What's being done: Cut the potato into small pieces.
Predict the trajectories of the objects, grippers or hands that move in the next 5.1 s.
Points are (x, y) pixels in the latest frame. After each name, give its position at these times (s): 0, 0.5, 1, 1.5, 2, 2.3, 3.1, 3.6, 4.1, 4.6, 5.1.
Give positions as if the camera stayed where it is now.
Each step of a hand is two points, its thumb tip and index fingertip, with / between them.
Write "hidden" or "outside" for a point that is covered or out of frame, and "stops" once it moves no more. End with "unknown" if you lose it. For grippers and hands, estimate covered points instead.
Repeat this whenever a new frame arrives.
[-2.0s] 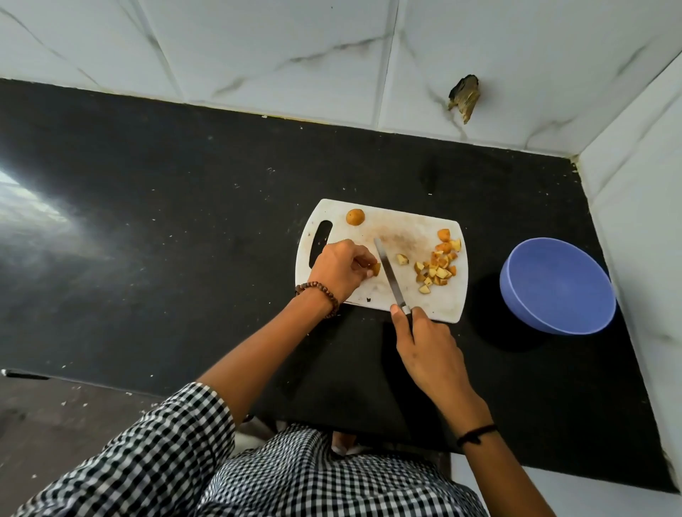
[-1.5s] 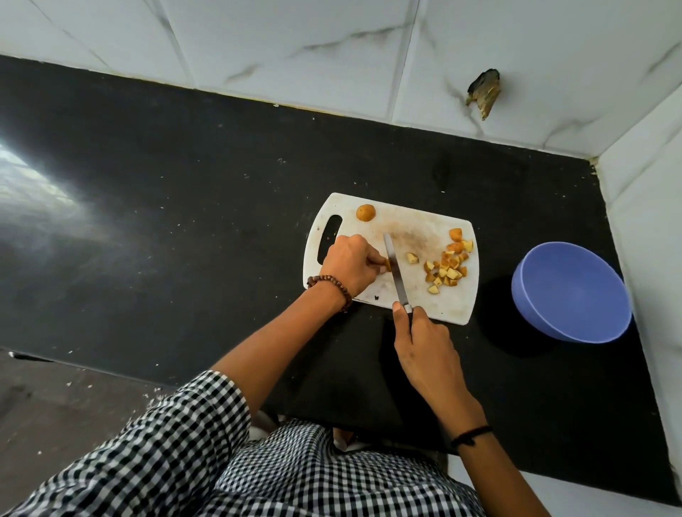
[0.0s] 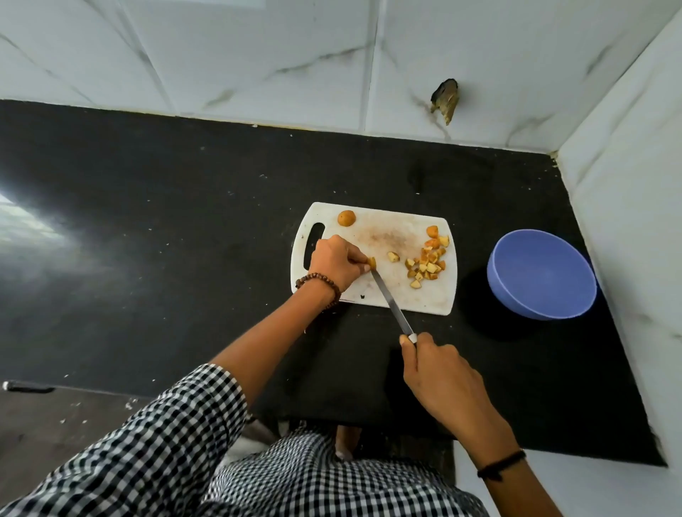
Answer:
kitchen knife: (401, 318) (414, 307) (392, 288) (385, 282) (380, 288) (386, 307) (396, 299) (384, 302) (387, 299) (409, 289) (396, 284)
left hand: (367, 264)/(366, 256) (377, 259)/(374, 256) (368, 262)/(369, 259) (367, 259)/(369, 256) (367, 258)/(367, 255) (367, 258)/(367, 255) (344, 258)/(350, 253) (401, 242)/(397, 229) (401, 230)/(391, 229) (368, 233)/(365, 234) (362, 266)/(362, 253)
right hand: (403, 334)/(410, 352) (411, 323)/(413, 353) (389, 297)/(389, 331) (379, 293)/(380, 325) (373, 302)/(380, 321) (385, 327)/(392, 343) (393, 316)/(398, 337) (380, 315)/(388, 330) (386, 314)/(393, 328) (405, 305)/(408, 325) (393, 300)/(395, 324)

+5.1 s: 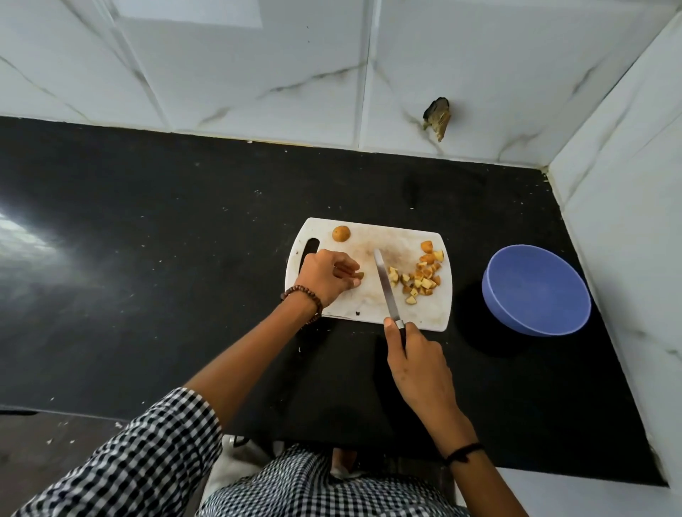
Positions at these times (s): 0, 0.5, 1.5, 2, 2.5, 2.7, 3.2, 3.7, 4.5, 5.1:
kitchen knife: (391, 301) (380, 301) (377, 315) (401, 339) (410, 321) (399, 320) (389, 318) (383, 316) (391, 319) (393, 320)
left hand: (356, 282)/(356, 269) (358, 276)/(358, 271) (359, 274)/(356, 270) (367, 278)/(359, 270) (370, 279)/(366, 277) (368, 279)/(365, 276) (365, 292)/(363, 281) (359, 288)/(359, 281) (358, 288)/(360, 284) (352, 283)/(355, 279)
right hand: (388, 317)/(390, 341) (375, 313)/(379, 342) (377, 333)/(387, 345) (400, 358)/(404, 381) (405, 335)/(406, 366) (397, 330)/(398, 362) (385, 329)/(387, 361) (380, 331)/(387, 353) (390, 338)/(397, 359) (396, 340)/(405, 356)

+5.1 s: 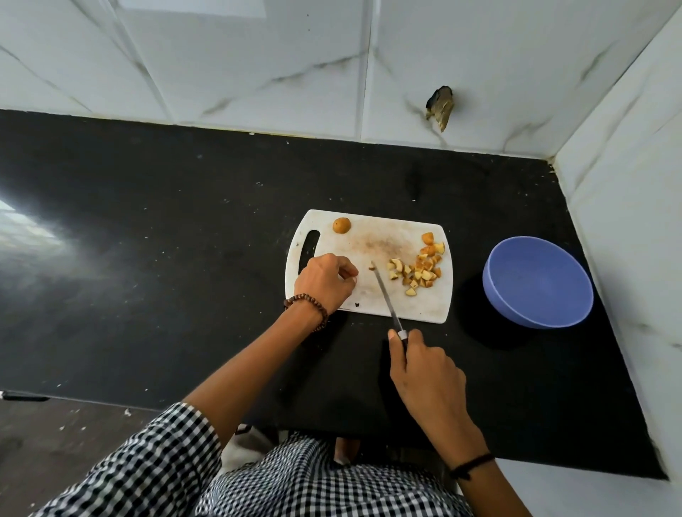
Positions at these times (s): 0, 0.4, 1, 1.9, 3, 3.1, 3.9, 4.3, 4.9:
kitchen knife: (392, 311) (403, 312) (382, 299) (408, 286) (380, 288) (379, 289) (373, 281) (377, 296) (399, 325)
rounded potato half: (341, 225) (341, 225) (341, 225) (343, 222) (366, 268) (366, 269) (369, 268) (369, 271) (369, 274)
left hand: (352, 274)/(355, 270) (376, 273)/(379, 260) (351, 262)/(352, 250) (351, 226)/(337, 212) (369, 269)/(362, 262) (369, 270)/(361, 263) (366, 267)/(362, 262) stops
right hand: (394, 331)/(403, 347) (400, 332)/(410, 350) (382, 311)/(395, 324) (407, 305)/(417, 319) (376, 304)/(382, 318) (375, 304)/(382, 318) (368, 291)/(379, 303) (375, 313)/(385, 325) (399, 345)/(408, 366)

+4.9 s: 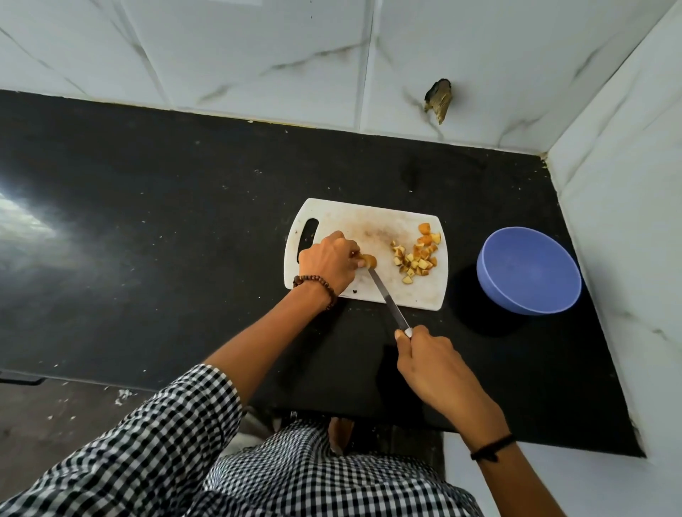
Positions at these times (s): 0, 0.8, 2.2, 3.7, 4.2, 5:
kitchen knife: (395, 310) (368, 279) (377, 268) (404, 299) (406, 291) (386, 286)
rounded potato half: (367, 261) (349, 260) (367, 261) (373, 261) (377, 264) (376, 266)
pale potato wedge: hidden (349, 251) hidden (352, 252) (333, 235) (333, 235)
left hand: (359, 257)/(357, 249) (354, 266)/(345, 262) (364, 258)/(361, 254) (362, 251)/(359, 238) (379, 262)/(375, 259) (365, 265)/(372, 261)
right hand: (396, 329)/(404, 350) (362, 291)/(371, 306) (371, 282)/(378, 299) (403, 314)/(405, 339) (401, 306)/(402, 332) (382, 300)/(389, 317)

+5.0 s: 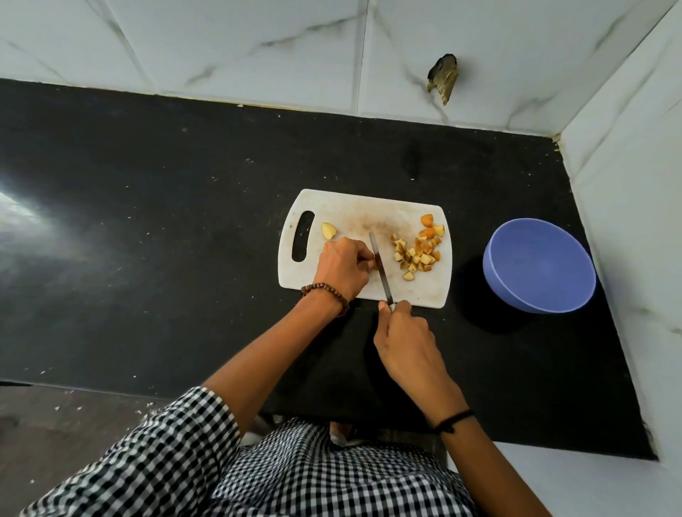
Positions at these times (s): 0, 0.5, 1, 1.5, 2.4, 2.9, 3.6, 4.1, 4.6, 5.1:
kitchen knife: (386, 285) (386, 293) (409, 297) (407, 293) (398, 292) (393, 287) (407, 322) (396, 296) (416, 291) (406, 293)
rounded potato half: (375, 262) (376, 264) (368, 266) (369, 267) (379, 268) (377, 267) (381, 267) (372, 269) (355, 249) (356, 248)
left hand: (364, 261)/(371, 257) (366, 262)/(371, 258) (364, 263)/(371, 260) (379, 273)/(376, 248) (379, 266)/(377, 260) (374, 266)/(373, 262) (373, 266)/(374, 263) (358, 278)/(358, 248) (334, 260)/(334, 244) (358, 248)/(355, 244)
right hand: (381, 300)/(389, 317) (382, 310)/(389, 329) (404, 313)/(403, 342) (402, 310)/(400, 338) (396, 307)/(394, 334) (390, 301)/(391, 326) (405, 341)/(411, 362) (392, 315)/(398, 342) (411, 305)/(415, 327) (403, 309)/(406, 332)

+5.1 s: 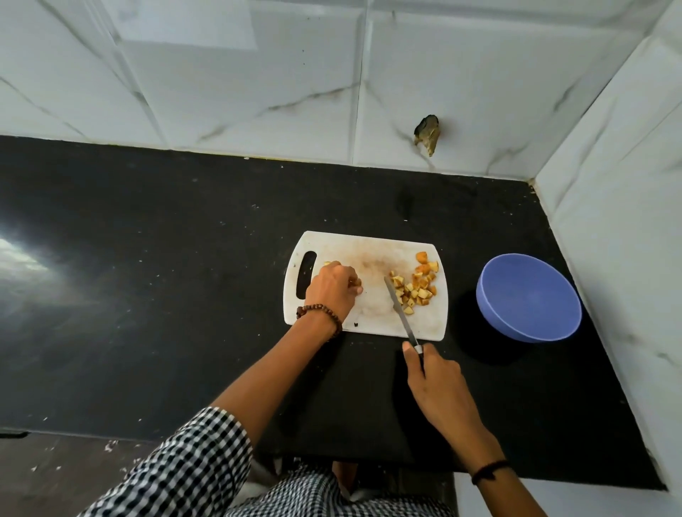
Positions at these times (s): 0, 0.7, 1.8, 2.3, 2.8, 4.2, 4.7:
kitchen knife: (407, 325) (382, 319) (372, 311) (385, 338) (410, 342) (405, 329) (396, 333)
rounded potato half: (357, 284) (364, 294) (363, 293) (364, 293) (380, 309) stops
left hand: (359, 284)/(356, 280) (359, 294)/(362, 288) (359, 294)/(358, 287) (361, 292)/(357, 288) (361, 286)/(361, 284) (384, 313)/(382, 307) (376, 311)/(380, 305)
right hand: (405, 341)/(409, 365) (377, 328)/(377, 351) (368, 325)/(375, 342) (385, 357)/(392, 376) (410, 356)/(410, 385) (404, 344)/(402, 372) (396, 345)/(392, 375)

